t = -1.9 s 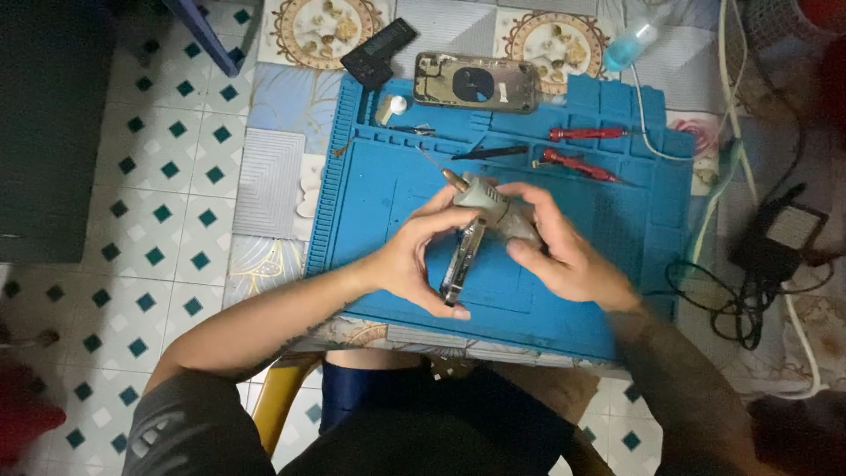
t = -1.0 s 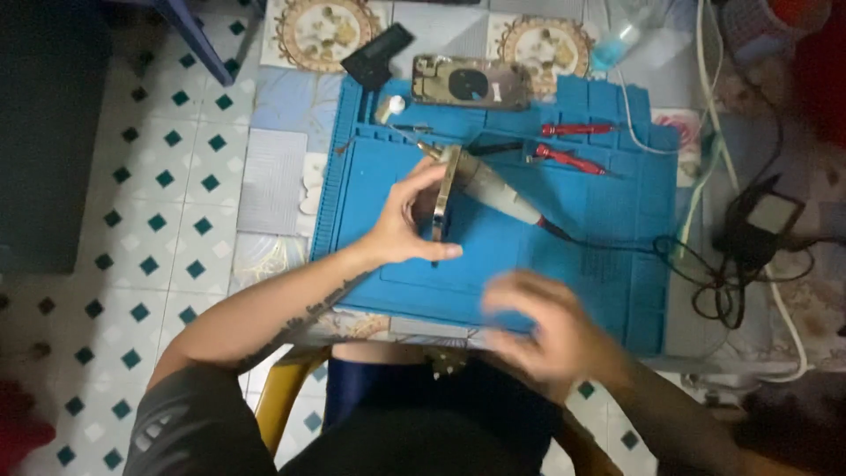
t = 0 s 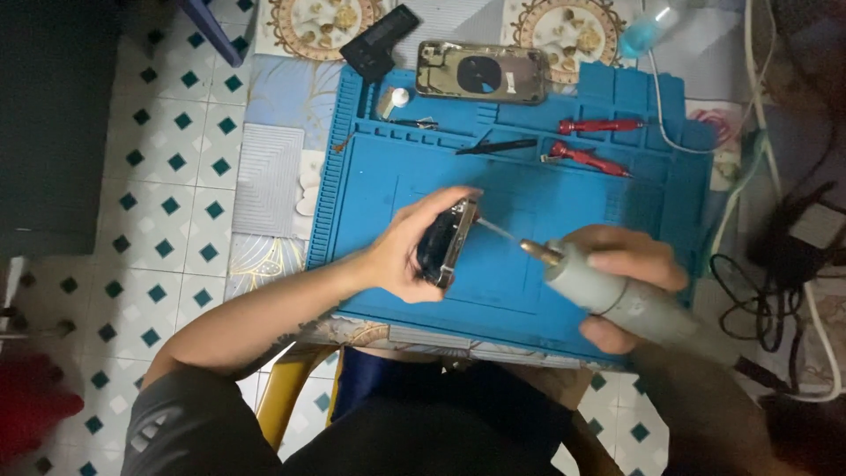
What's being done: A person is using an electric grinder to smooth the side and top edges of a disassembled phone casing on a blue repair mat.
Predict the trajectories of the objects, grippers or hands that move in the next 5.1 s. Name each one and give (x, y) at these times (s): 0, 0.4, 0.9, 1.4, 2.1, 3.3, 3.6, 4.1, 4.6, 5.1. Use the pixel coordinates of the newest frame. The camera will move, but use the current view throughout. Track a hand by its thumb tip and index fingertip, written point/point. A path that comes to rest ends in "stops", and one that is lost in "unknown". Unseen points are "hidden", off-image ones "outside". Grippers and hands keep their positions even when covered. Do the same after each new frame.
gold-edged disassembled phone: (448, 242) (419, 246) (432, 240) stops
grey corded electric grinder: (628, 304) (611, 305) (575, 299) (573, 295) (562, 296) (565, 296) stops
left hand: (451, 284)/(470, 193) (420, 220)/(457, 200) (454, 191)/(471, 192) (451, 195)/(466, 194) (454, 194)/(468, 191) (453, 189)/(466, 188) stops
right hand: (582, 325)/(595, 260) (569, 316)/(596, 261) (525, 300)/(535, 260) (527, 299)/(531, 263) (517, 298)/(524, 261) (519, 301)/(525, 262) (523, 296)/(529, 256) (520, 293)/(530, 251) stops

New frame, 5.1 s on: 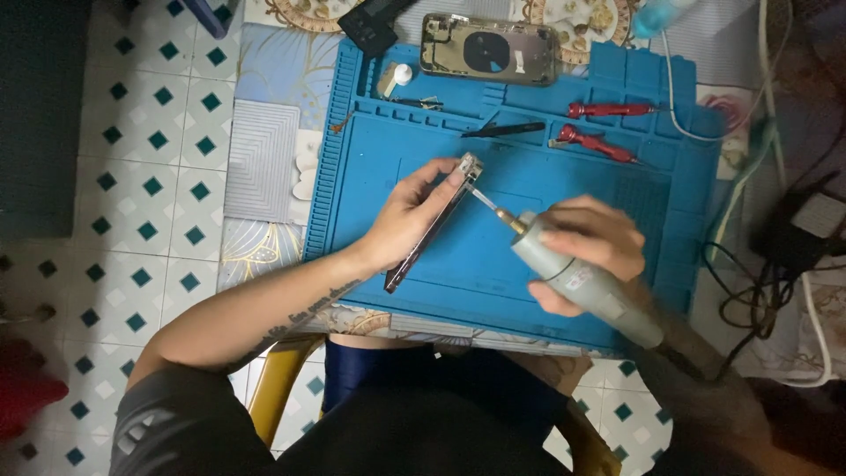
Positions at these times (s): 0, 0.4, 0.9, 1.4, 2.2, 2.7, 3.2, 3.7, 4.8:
gold-edged disassembled phone: (434, 222) (434, 221) (436, 223) (433, 221) (432, 219) (431, 218) (427, 219) (467, 196) (467, 235)
grey corded electric grinder: (583, 280) (586, 275) (585, 279) (581, 281) (584, 279) (583, 278) (593, 286) (668, 183) (650, 232)
left hand: (458, 166)/(471, 167) (458, 167)/(471, 168) (458, 166)/(471, 167) (457, 164)/(470, 165) (457, 165)/(471, 166) (455, 167)/(469, 169) (450, 169)/(470, 169) (479, 153)/(501, 159) (493, 256)/(502, 163)
right hand: (524, 280)/(539, 237) (524, 282)/(539, 237) (527, 282)/(541, 236) (523, 288)/(534, 244) (526, 285)/(537, 240) (527, 281)/(537, 236) (531, 285)/(534, 239) (636, 195)/(626, 135) (608, 247)/(592, 194)

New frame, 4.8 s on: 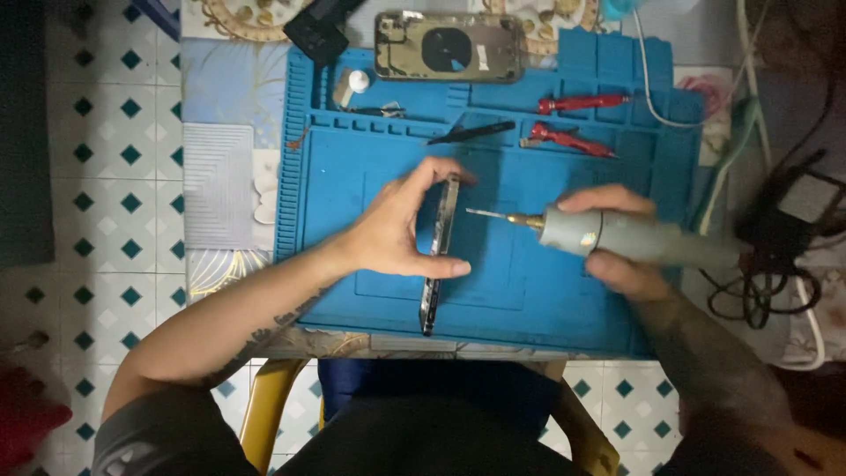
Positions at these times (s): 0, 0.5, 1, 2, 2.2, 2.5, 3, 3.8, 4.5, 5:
gold-edged disassembled phone: (440, 253) (443, 260) (445, 262) (447, 261) (446, 261) (447, 261) (447, 264) stops
grey corded electric grinder: (628, 238) (619, 252) (614, 255) (611, 255) (607, 257) (614, 255) (622, 257) (617, 254) (616, 250) (616, 245)
left hand: (469, 272)/(471, 175) (472, 275)/(473, 192) (476, 275)/(476, 190) (476, 276)/(479, 191) (473, 277)/(479, 191) (474, 278)/(479, 191) (441, 317)/(479, 190) (441, 304)/(471, 193) stops
right hand: (585, 256)/(567, 199) (569, 275)/(553, 216) (559, 273)/(545, 220) (549, 272)/(538, 212) (548, 277)/(536, 217) (553, 271)/(539, 214) (562, 277)/(547, 222) (572, 284)/(551, 231) (572, 278)/(554, 226) (574, 273)/(555, 219)

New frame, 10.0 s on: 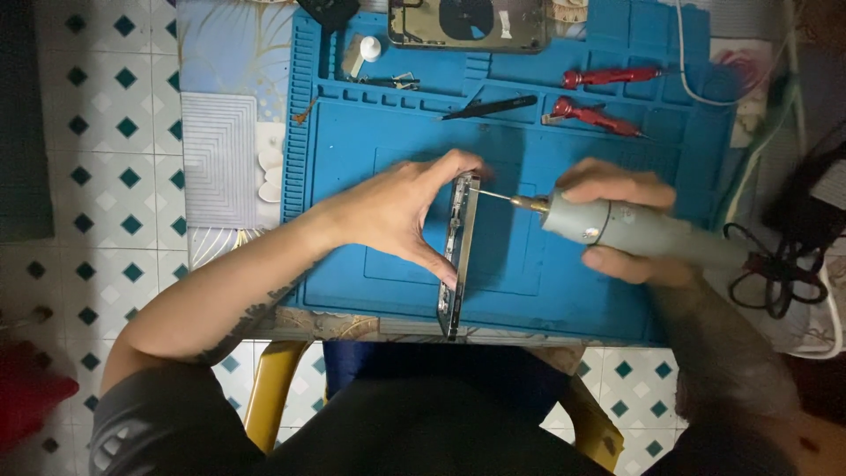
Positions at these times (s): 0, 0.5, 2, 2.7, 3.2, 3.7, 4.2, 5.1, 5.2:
grey corded electric grinder: (634, 230) (636, 237) (641, 226) (642, 229) (656, 230) (647, 233) stops

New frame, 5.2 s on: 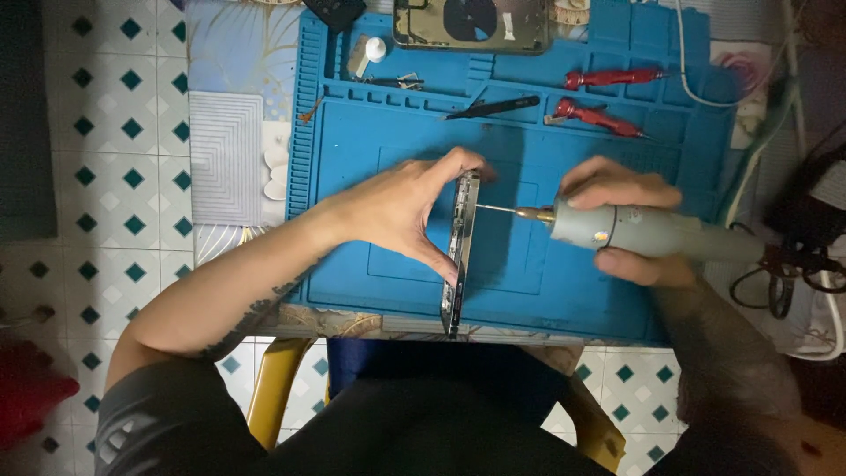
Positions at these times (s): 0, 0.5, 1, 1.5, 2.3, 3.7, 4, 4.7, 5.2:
right hand: (593, 259)/(572, 207) (595, 261)/(573, 208) (596, 267)/(570, 216) (592, 269)/(569, 216) (589, 265)/(569, 211) (589, 274)/(565, 220) (586, 278)/(561, 229) (589, 272)/(565, 218) (585, 275)/(564, 221)

